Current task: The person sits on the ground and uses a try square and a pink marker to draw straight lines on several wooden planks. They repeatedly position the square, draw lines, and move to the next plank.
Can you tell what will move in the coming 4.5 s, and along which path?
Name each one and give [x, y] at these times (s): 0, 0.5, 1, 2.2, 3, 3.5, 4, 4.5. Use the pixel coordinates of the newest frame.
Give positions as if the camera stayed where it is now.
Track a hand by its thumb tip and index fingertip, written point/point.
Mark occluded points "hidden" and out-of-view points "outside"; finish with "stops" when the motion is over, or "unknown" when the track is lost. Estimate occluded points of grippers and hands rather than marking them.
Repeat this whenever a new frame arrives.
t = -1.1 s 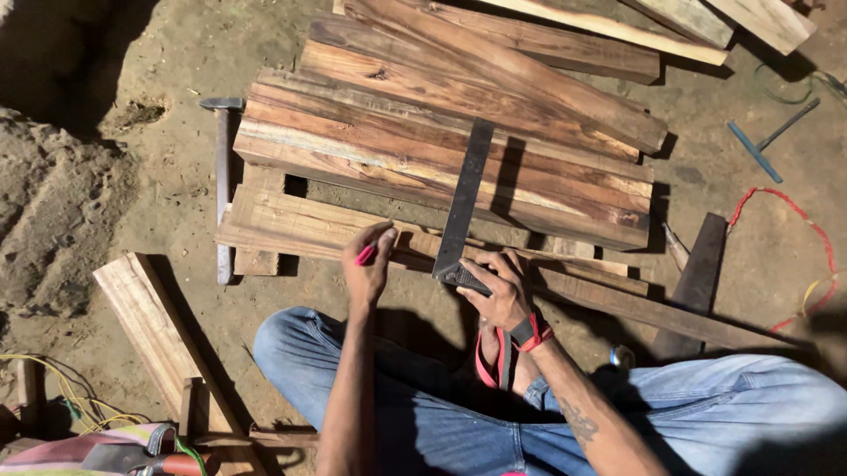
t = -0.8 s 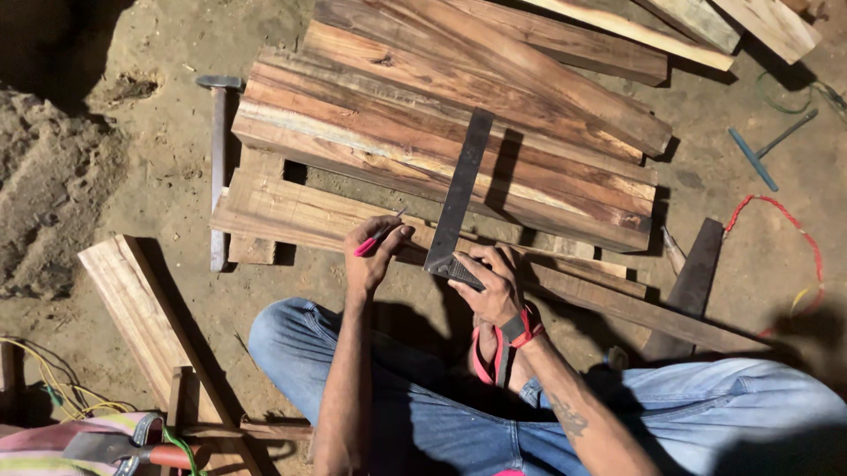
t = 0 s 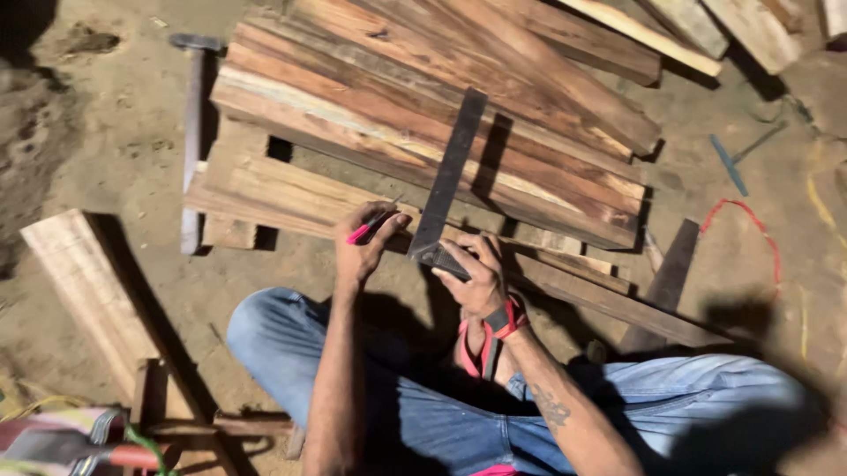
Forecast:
metal try square: [441, 196] [441, 194] [440, 193] [451, 191] [385, 222] [152, 177] [168, 145] [266, 159]
pink marker: [368, 226] [365, 234] [396, 245] [416, 309] [410, 330] [224, 288] [209, 188] [277, 232]
left hand: [402, 218]/[393, 209] [392, 213]/[386, 203] [410, 240]/[412, 219] [439, 288]/[432, 277] [439, 317]/[414, 280] [252, 254]/[200, 226] [206, 170]/[189, 141] [292, 218]/[273, 187]
right hand: [439, 272]/[443, 241] [439, 273]/[442, 240] [449, 272]/[449, 249] [450, 258]/[461, 227] [416, 317]/[415, 273] [459, 276]/[476, 209] [475, 259]/[489, 230] [477, 257]/[491, 222]

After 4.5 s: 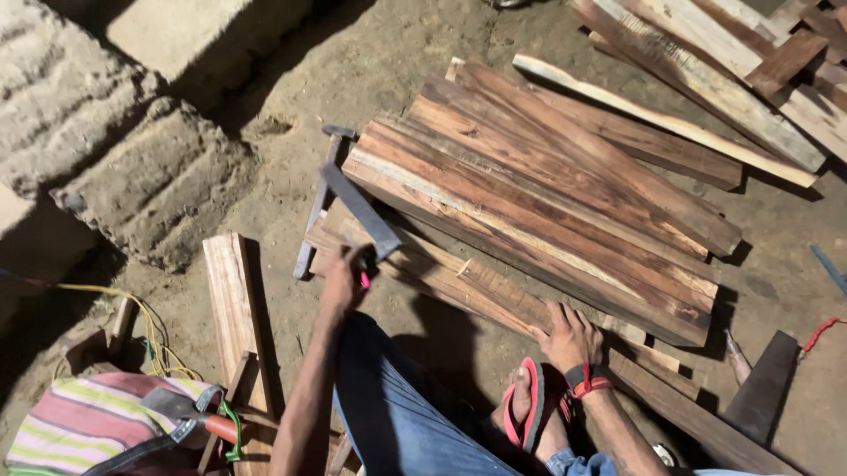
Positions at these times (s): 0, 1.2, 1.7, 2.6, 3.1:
metal try square: [367, 219] [283, 302] stops
pink marker: [363, 275] [280, 382] [340, 349] [478, 266] [470, 261]
long brown wooden plank: [626, 373] [629, 364] [513, 295] [517, 304] [504, 307]
left hand: [376, 266]/[367, 240] [274, 360]/[279, 349] [348, 327]/[337, 315] [470, 310]/[489, 269] [458, 300]/[477, 258]
right hand: [533, 330]/[549, 299] [617, 367]/[619, 332] [496, 297]/[507, 254] [589, 378]/[586, 308] [598, 386]/[593, 325]

